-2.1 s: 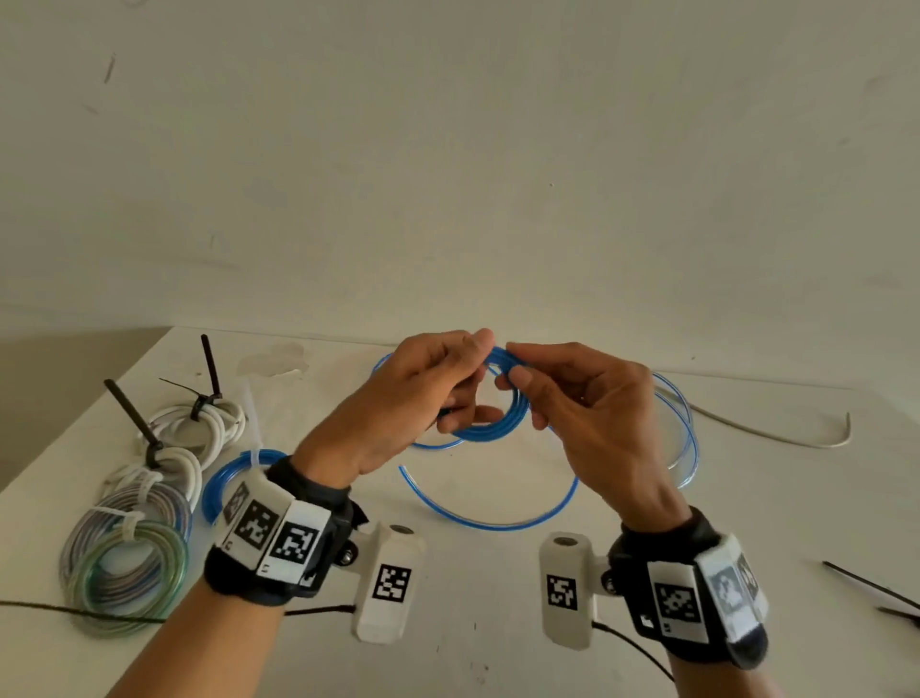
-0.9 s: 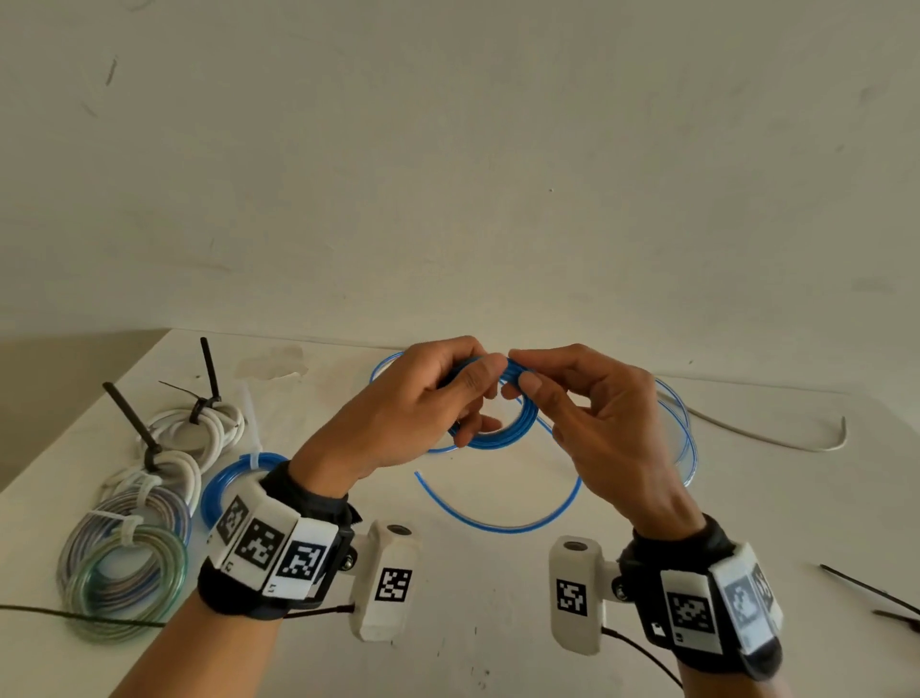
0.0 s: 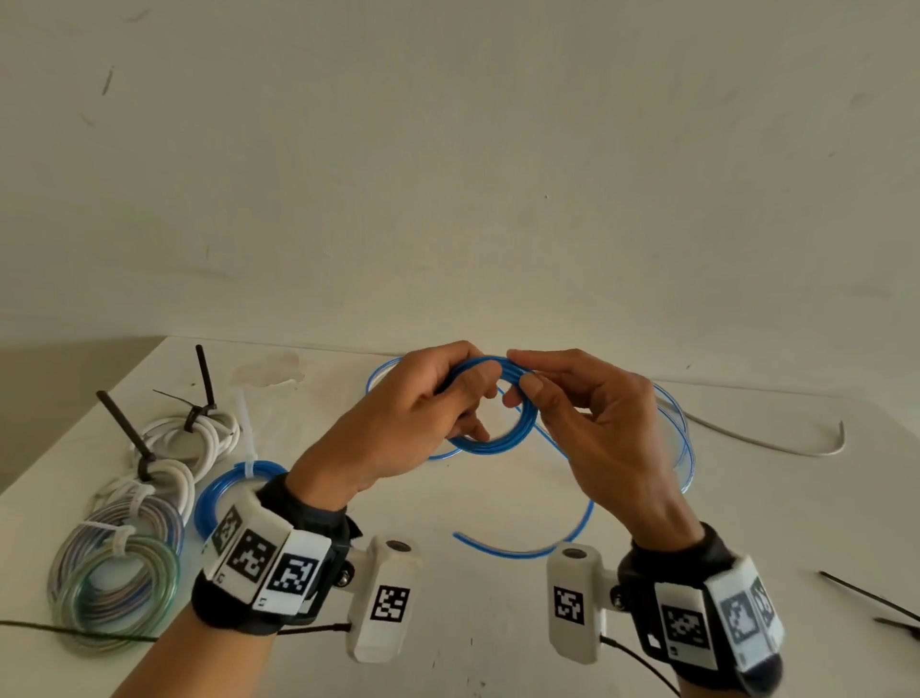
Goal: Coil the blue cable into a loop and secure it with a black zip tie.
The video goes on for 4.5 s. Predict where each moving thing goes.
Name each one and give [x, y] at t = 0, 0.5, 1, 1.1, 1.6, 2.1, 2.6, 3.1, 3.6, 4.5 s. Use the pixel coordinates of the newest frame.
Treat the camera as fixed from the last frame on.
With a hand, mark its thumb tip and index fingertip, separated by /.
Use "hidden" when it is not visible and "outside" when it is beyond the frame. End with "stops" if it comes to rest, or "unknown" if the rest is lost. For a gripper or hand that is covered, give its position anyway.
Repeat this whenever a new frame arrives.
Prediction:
translucent blue cable: [490, 404] [484, 358] [472, 373] [461, 367] [474, 408] [474, 379] [489, 379] [471, 359] [486, 366] [480, 374]
left hand: [490, 362]/[490, 395] [465, 318]/[476, 354] [468, 319]/[467, 361] [453, 312]/[455, 355] [486, 374]/[493, 385] [469, 340]/[472, 354] [489, 337]/[500, 353] [451, 310]/[449, 339] [458, 310]/[473, 337] [481, 335]/[483, 364]
right hand: [534, 375]/[514, 353] [535, 363]/[526, 344] [539, 361]/[527, 359] [524, 368]/[512, 362] [511, 388]/[508, 373] [530, 362]/[524, 349] [532, 368]/[529, 342] [547, 357]/[541, 337] [532, 370]/[529, 344] [534, 366]/[530, 355]

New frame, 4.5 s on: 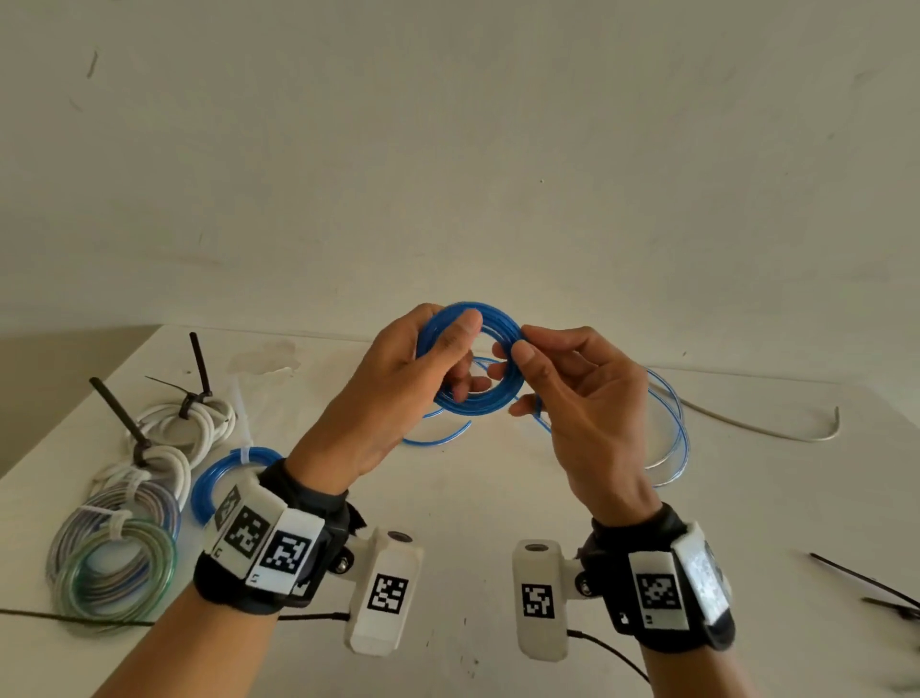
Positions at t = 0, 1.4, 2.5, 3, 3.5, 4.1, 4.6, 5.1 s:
translucent blue cable: [471, 358] [466, 385] [461, 422] [676, 533] [732, 631] [621, 514] [453, 429] [414, 401]
black zip tie: [894, 607] [894, 607] [894, 607] [894, 607] [871, 595] [691, 449] [480, 396] [425, 374]
left hand: [472, 318]/[475, 349] [458, 361]/[464, 343] [468, 366]/[463, 410] [689, 470]/[675, 511] [755, 579]/[746, 601] [630, 463]/[613, 490] [447, 385]/[449, 406] [401, 356]/[413, 369]
right hand: [525, 349]/[522, 339] [520, 356]/[509, 332] [480, 406]/[491, 396] [698, 501]/[712, 495] outside/[919, 672] [736, 438]/[732, 439] [496, 369]/[495, 371] [450, 373]/[452, 375]

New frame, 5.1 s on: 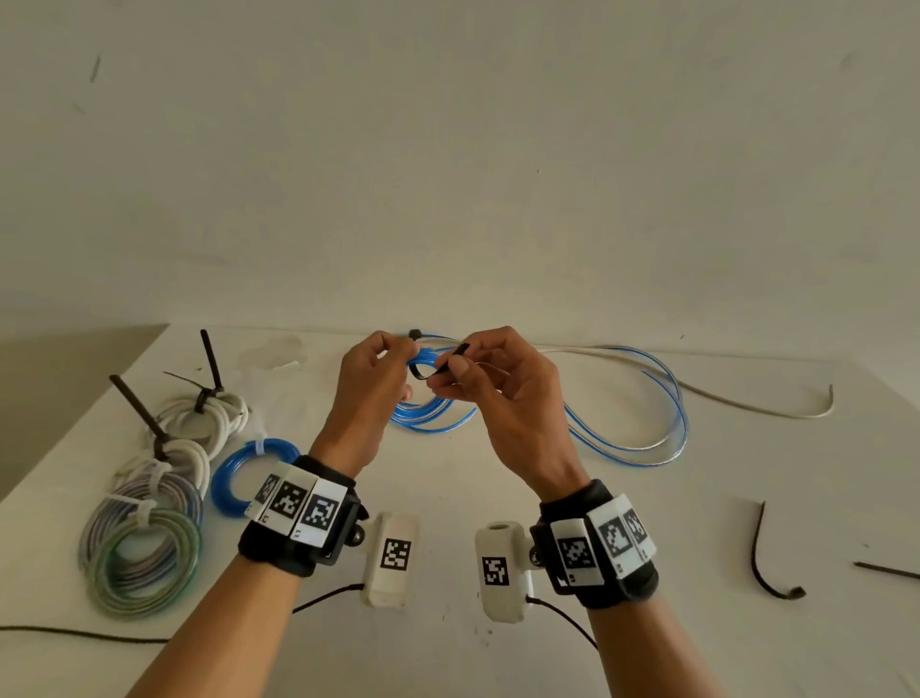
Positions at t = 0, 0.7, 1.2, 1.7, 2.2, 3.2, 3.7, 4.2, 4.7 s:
translucent blue cable: [423, 389] [435, 378] [439, 376] [464, 390] [507, 432] [511, 449] [505, 439] [455, 375] [307, 418]
black zip tie: [431, 363] [449, 362] [457, 362] [478, 375] [522, 378] [536, 374] [533, 364] [459, 319] [325, 345]
left hand: [408, 346]/[421, 358] [435, 332]/[449, 336] [444, 339]/[458, 334] [469, 356]/[474, 367] [524, 383]/[510, 410] [531, 396]/[517, 420] [521, 381]/[514, 411] [442, 372]/[447, 361] [272, 426]/[297, 400]
right hand: [458, 359]/[460, 361] [465, 358]/[457, 364] [473, 349]/[465, 343] [492, 348]/[482, 345] [548, 325]/[539, 333] [568, 320]/[553, 326] [570, 314]/[549, 323] [484, 374]/[467, 376] [344, 408]/[350, 418]

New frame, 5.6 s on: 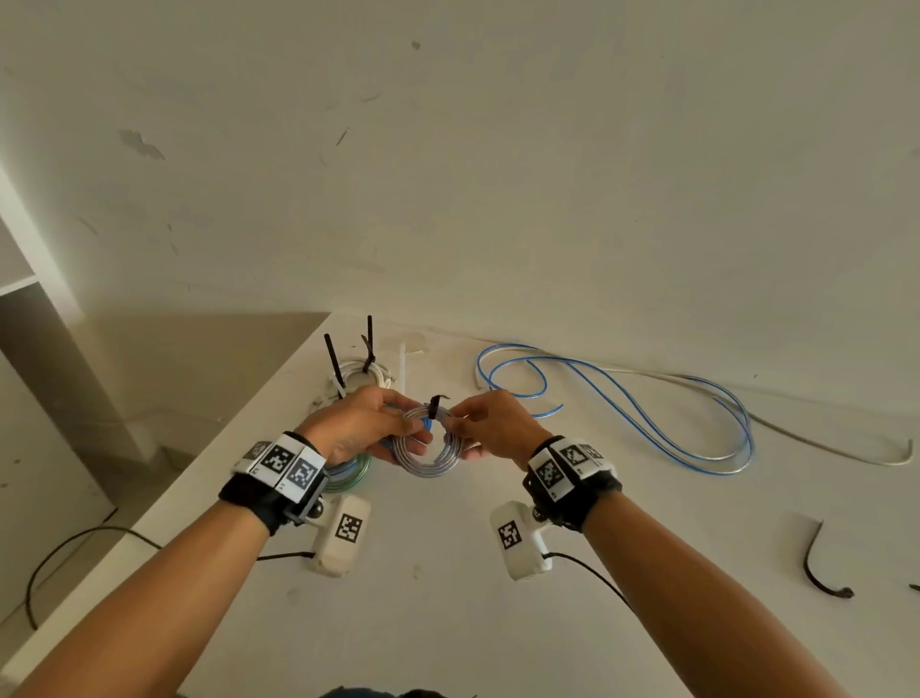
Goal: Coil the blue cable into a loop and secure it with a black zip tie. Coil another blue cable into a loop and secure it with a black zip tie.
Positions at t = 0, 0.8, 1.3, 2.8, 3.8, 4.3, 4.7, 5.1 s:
thin blue cable: [611, 400] [604, 381] [670, 293] [592, 328] [579, 349] [585, 344] [587, 321] [581, 345]
left hand: [422, 427]/[421, 417] [490, 373]/[498, 375] [580, 331]/[542, 264] [535, 319]/[551, 310] [558, 364]/[561, 352] [561, 348]/[560, 339] [556, 327]/[558, 321] [567, 325]/[558, 359]
right hand: [444, 421]/[448, 425] [614, 397]/[623, 389] [675, 279]/[675, 283] [595, 347]/[597, 336] [580, 353]/[582, 341] [604, 335]/[602, 334] [593, 334]/[596, 331] [571, 353]/[565, 348]

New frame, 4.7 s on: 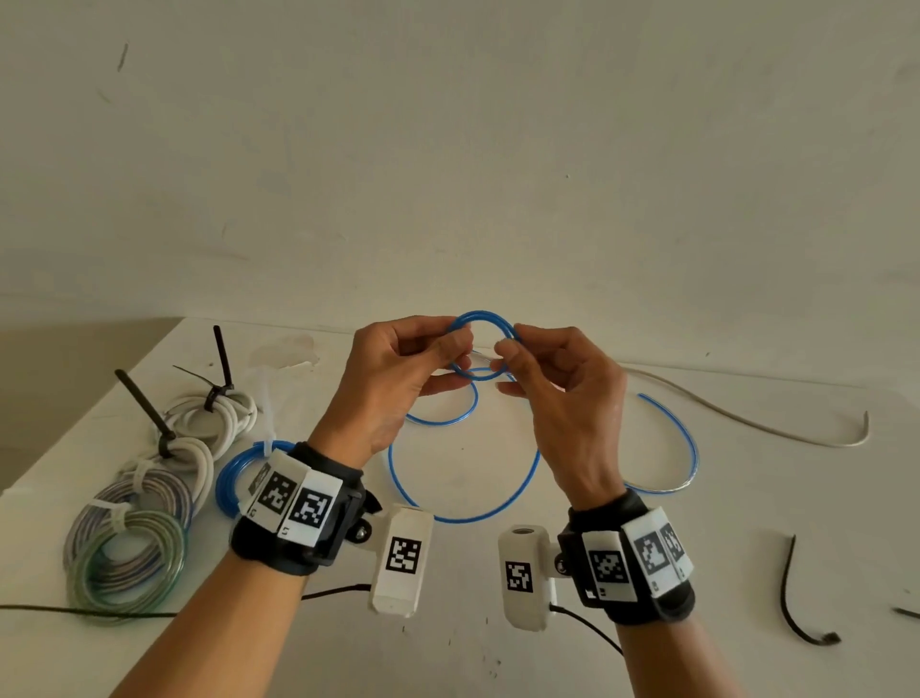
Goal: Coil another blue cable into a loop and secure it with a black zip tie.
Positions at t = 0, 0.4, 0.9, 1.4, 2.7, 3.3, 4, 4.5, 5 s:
thin blue cable: [482, 357] [470, 405] [447, 354] [452, 378] [459, 377] [463, 367] [479, 404] [453, 340] [476, 363]
left hand: [461, 338]/[466, 326] [475, 335]/[469, 382] [409, 297]/[417, 338] [444, 319]/[445, 359] [450, 300]/[459, 358] [440, 296]/[450, 349] [492, 348]/[480, 378] [417, 274]/[431, 320] [449, 300]/[475, 355]
right hand: [513, 346]/[516, 340] [483, 374]/[475, 366] [476, 361]/[480, 355] [482, 365]/[477, 351] [486, 358]/[482, 338] [488, 356]/[483, 321] [494, 380]/[492, 374] [499, 342]/[493, 330] [502, 349]/[495, 324]

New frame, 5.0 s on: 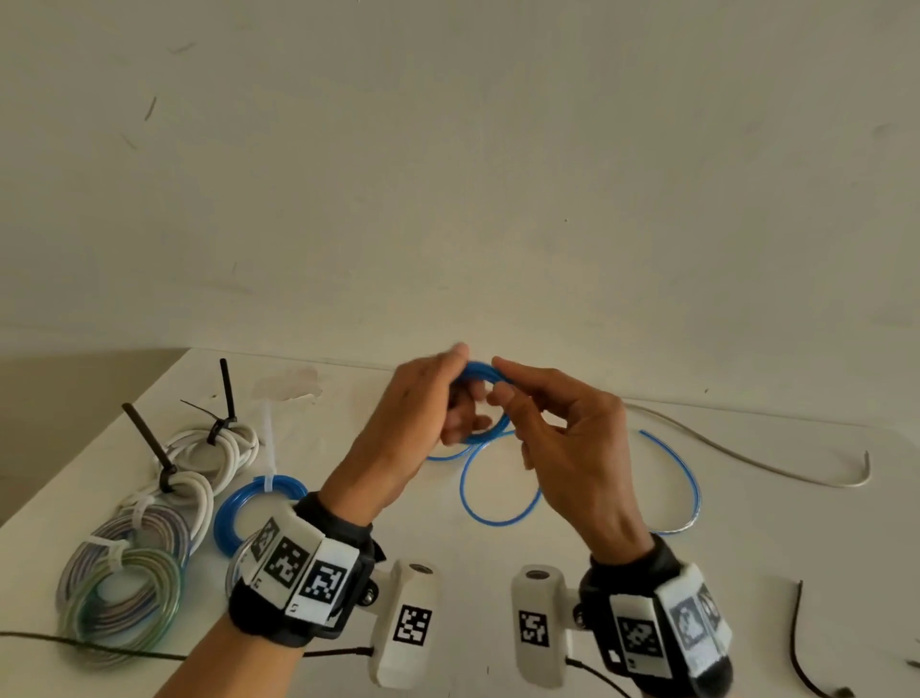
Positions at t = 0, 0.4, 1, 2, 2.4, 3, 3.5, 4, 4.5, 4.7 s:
thin blue cable: [479, 403] [474, 402] [464, 424] [477, 385] [479, 387] [470, 425] [479, 383] [487, 415] [482, 394] [480, 366]
left hand: [453, 340]/[478, 395] [452, 342]/[456, 391] [460, 357]/[453, 414] [439, 327]/[449, 388] [442, 325]/[443, 391] [470, 350]/[479, 411] [461, 332]/[472, 367] [490, 382]/[500, 386] [470, 363]/[478, 352] [460, 333]/[470, 326]
right hand: [504, 389]/[498, 365] [522, 382]/[510, 363] [498, 407]/[498, 405] [486, 398]/[506, 369] [488, 388]/[508, 375] [494, 405]/[481, 377] [528, 373]/[523, 360] [510, 397]/[504, 375] [529, 371]/[527, 366] [534, 363]/[528, 321]

